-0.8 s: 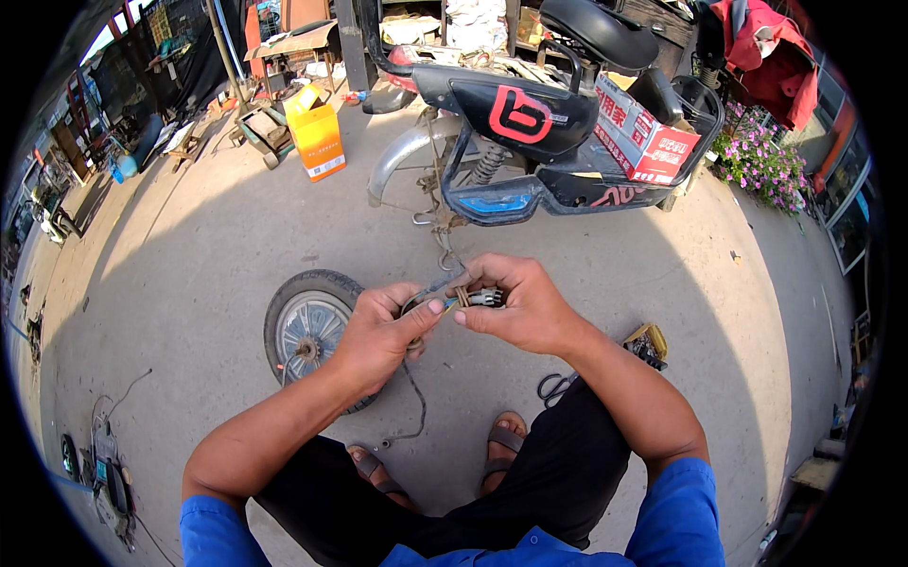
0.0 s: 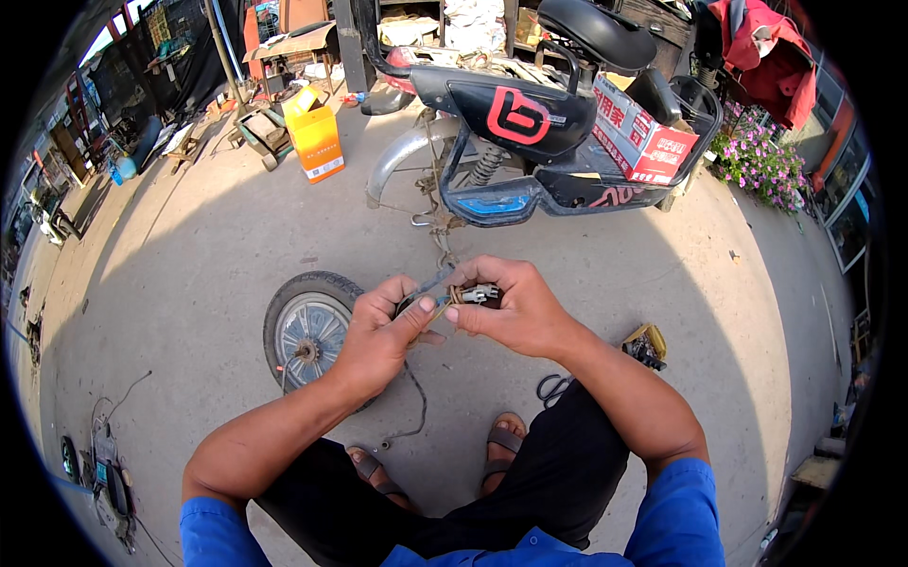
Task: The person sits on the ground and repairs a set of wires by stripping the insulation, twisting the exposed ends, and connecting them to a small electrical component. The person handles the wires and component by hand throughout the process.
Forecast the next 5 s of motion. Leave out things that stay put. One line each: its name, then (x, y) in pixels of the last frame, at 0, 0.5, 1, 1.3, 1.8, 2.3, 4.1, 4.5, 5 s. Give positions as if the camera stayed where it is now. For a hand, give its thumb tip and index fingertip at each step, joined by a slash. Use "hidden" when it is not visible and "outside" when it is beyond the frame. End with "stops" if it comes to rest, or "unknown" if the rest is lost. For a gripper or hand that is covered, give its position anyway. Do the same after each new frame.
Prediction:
grey cable with coloured wires and white connector: (450, 295) (451, 294) (449, 295) (448, 297) (444, 298) (445, 299) (446, 288) (446, 285) (451, 277)
left hand: (435, 297)/(437, 303) (432, 297)/(431, 308) (441, 312)/(441, 310) (442, 313)/(440, 314) (432, 316)/(424, 319) (438, 319)/(432, 320) (435, 305)/(431, 309) (438, 297)/(431, 304) (432, 279)/(427, 293)
right hand: (453, 315)/(449, 291) (452, 317)/(451, 286) (453, 311)/(451, 283) (450, 316)/(449, 286) (453, 314)/(450, 282) (453, 314)/(451, 285) (451, 302)/(453, 275) (450, 304)/(451, 279) (454, 291)/(456, 269)

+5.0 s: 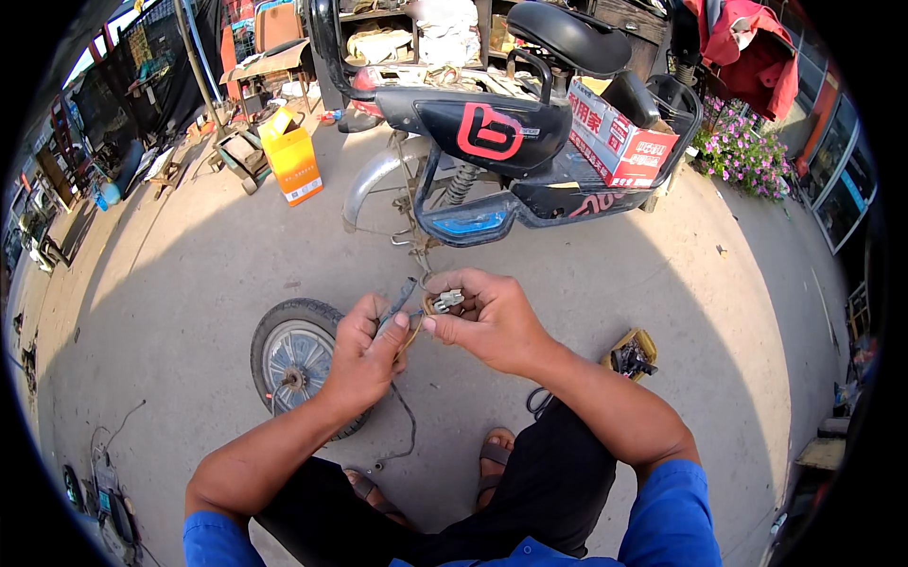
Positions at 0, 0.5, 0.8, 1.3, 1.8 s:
grey cable with coloured wires and white connector: (424, 308) (426, 298) (426, 288) (439, 282) (441, 290)
left hand: (405, 312)/(402, 325) (406, 300)/(407, 311) (404, 293)/(410, 302) (417, 291)/(420, 298) (415, 282)/(417, 292)
right hand: (427, 323)/(429, 299) (428, 311)/(431, 286) (430, 300)/(430, 278) (441, 290)/(443, 277) (452, 301)/(445, 280)

